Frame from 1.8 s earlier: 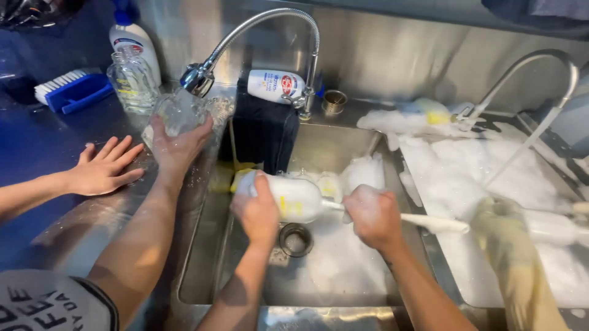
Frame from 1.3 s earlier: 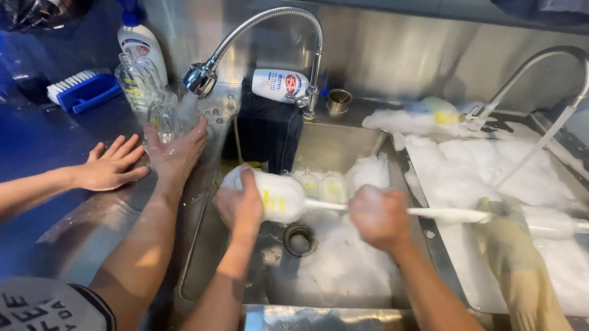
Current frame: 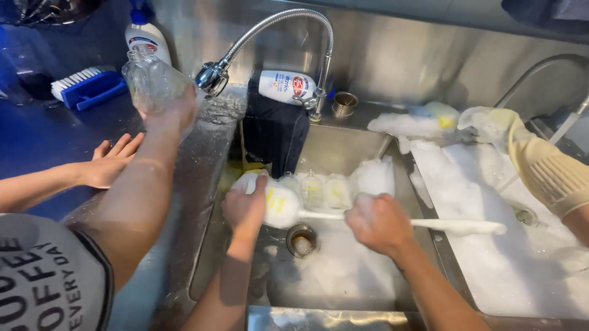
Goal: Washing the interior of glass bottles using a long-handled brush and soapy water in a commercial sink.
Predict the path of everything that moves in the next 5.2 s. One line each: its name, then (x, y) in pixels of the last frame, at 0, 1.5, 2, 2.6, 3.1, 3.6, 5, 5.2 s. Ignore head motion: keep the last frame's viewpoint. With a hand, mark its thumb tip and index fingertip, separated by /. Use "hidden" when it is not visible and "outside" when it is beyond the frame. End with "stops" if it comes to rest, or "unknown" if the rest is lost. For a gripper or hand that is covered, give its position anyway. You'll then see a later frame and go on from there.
glass bottle with yellow print: (274, 202) (290, 201) (290, 196) (278, 197) (284, 199) (271, 203) (282, 201) (281, 204)
long white bottle brush: (382, 221) (374, 211) (383, 209) (383, 202) (393, 203) (371, 221) (359, 225) (361, 226)
left hand: (269, 173)/(249, 185) (267, 170)/(272, 178) (261, 169)/(262, 180) (255, 164)/(250, 185) (265, 166)/(251, 182) (261, 165)/(247, 175) (264, 169)/(256, 170) (280, 118)/(274, 112)
right hand: (342, 216)/(358, 215) (347, 201)/(356, 208) (357, 188)/(370, 201) (350, 189)/(370, 205) (361, 203)/(376, 211) (338, 220)/(343, 220) (333, 218)/(338, 221) (333, 215)/(337, 216)

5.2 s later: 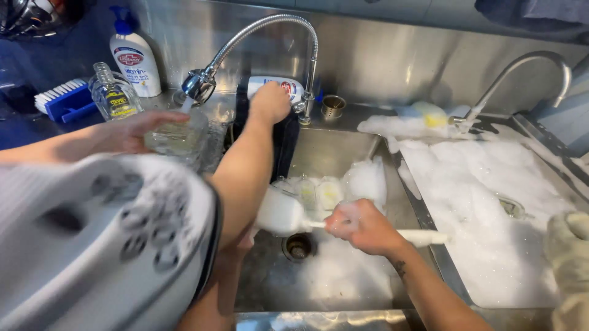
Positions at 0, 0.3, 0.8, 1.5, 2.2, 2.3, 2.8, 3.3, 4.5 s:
glass bottle with yellow print: (278, 211) (292, 204) (271, 198) (276, 189) (282, 193) (294, 191) (297, 205) (292, 215) (274, 200)
long white bottle brush: (359, 230) (374, 221) (371, 212) (383, 201) (382, 204) (387, 206) (383, 209) (372, 214) (380, 211)
left hand: (273, 125)/(267, 120) (289, 170)/(278, 181) (271, 174)/(254, 171) (268, 173)/(252, 167) (275, 177)/(258, 165) (276, 177)/(259, 165) (262, 175)/(271, 181) (281, 179)/(269, 181) (245, 179)/(251, 175)
right hand: (330, 220)/(334, 221) (354, 225)/(349, 221) (348, 206)/(356, 211) (360, 197)/(366, 206) (365, 194)/(375, 205) (371, 193)/(380, 206) (359, 198)/(375, 205) (350, 210)/(365, 213) (361, 205)/(370, 218)

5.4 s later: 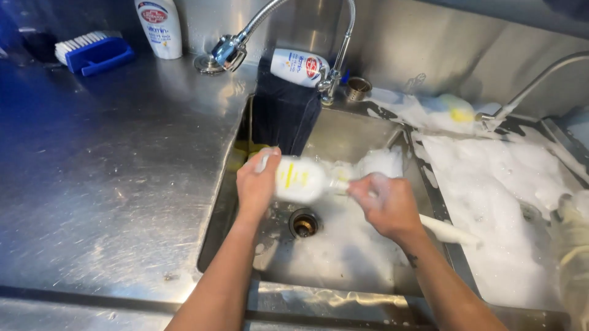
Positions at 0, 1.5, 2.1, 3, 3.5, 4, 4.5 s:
glass bottle with yellow print: (296, 180) (212, 113) (267, 136) (323, 181) (318, 191) (334, 202) (336, 191)
long white bottle brush: (387, 204) (361, 240) hidden hidden hidden hidden hidden
yellow and green sponge: (261, 159) (261, 159) (286, 162) (344, 170) (316, 178) (322, 156) (336, 171)
left hand: (286, 153)/(278, 154) (239, 127)/(226, 129) (256, 157)/(273, 125) (312, 155)/(301, 155) (298, 175)/(326, 168) (300, 171)/(346, 164) (351, 204)/(335, 178)
right hand: (347, 199)/(353, 200) (342, 237)/(338, 243) (243, 172)/(261, 155) (328, 164)/(342, 150) (309, 181)/(306, 162) (310, 167)/(302, 152) (319, 171)/(316, 170)

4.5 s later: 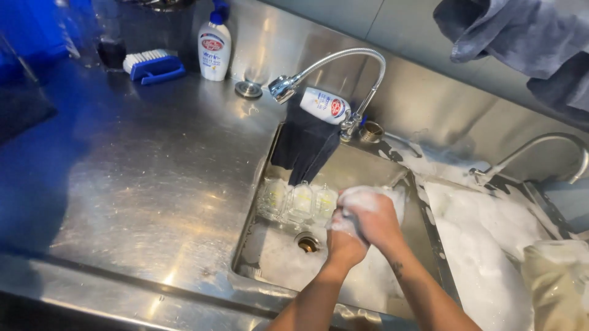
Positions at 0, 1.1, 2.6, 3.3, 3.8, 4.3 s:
glass bottle with yellow print: (352, 216) (353, 216) (353, 199) (346, 203) (364, 210) (351, 200)
yellow and green sponge: (361, 198) (364, 202) (359, 229) (369, 227) (365, 256) (365, 244)
left hand: (365, 229)/(352, 204) (347, 189)/(332, 189) (358, 204)/(330, 185) (339, 194)/(328, 188) (370, 211)/(353, 192) (353, 206)/(338, 191)
right hand: (343, 196)/(339, 195) (353, 199)/(352, 184) (351, 256)/(374, 203) (359, 238)/(366, 203) (347, 248)/(352, 231) (351, 237)/(346, 230)

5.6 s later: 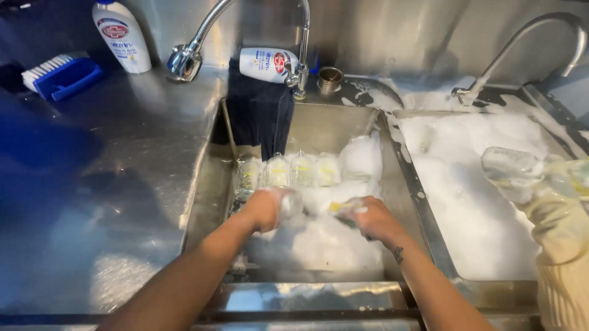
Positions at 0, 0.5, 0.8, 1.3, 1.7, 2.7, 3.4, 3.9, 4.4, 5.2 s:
glass bottle with yellow print: (287, 206) (246, 227) (244, 219) stops
long white bottle brush: (274, 269) (274, 269) (274, 269) (284, 238) (296, 204) (302, 193) (306, 185) (318, 181) (313, 180) (315, 187)
yellow and green sponge: (344, 209) (319, 228) (335, 231) (281, 145) stops
left hand: (279, 221)/(292, 196) (236, 243)/(257, 242) (236, 241)/(250, 236) (253, 280)/(260, 279) (281, 229)/(295, 221) (292, 216)/(298, 205) (298, 211)/(299, 202) (305, 211)/(305, 201) (303, 210)/(303, 201) (296, 216)/(306, 213)
right hand: (342, 204)/(339, 208) (320, 219)/(317, 217) (328, 210)/(330, 208) (340, 201)/(342, 181) (434, 190)/(436, 188) (472, 186)/(463, 181) (444, 232)/(446, 226) (427, 241)/(428, 235) (430, 227)/(428, 221) (470, 158)/(459, 161)

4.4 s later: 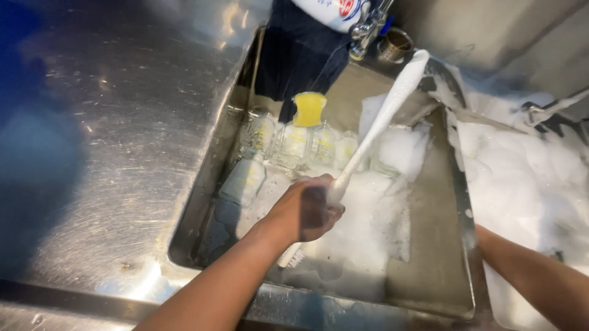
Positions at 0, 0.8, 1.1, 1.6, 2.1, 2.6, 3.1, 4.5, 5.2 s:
long white bottle brush: (348, 170) (360, 185) (377, 187) (366, 169) (374, 160) outside outside (443, 165) (451, 156)
glass bottle with yellow print: hidden (490, 208) (536, 187) (377, 206) (333, 231) (389, 179) (374, 177) (324, 184) (302, 151)
left hand: (338, 210)/(334, 194) (330, 216)/(342, 215) (386, 192)/(349, 186) (379, 198)/(366, 188) (332, 222)/(327, 199) (402, 193)/(385, 160) (385, 190)/(367, 159) (323, 167)/(294, 161) (294, 122)/(276, 124)
right hand: (433, 241)/(431, 234) (526, 191)/(506, 188) outside/(564, 153) (446, 152)/(402, 144) (360, 156)/(359, 135) (572, 143)/outside outside (473, 149)/(439, 167) (448, 143)/(418, 155)

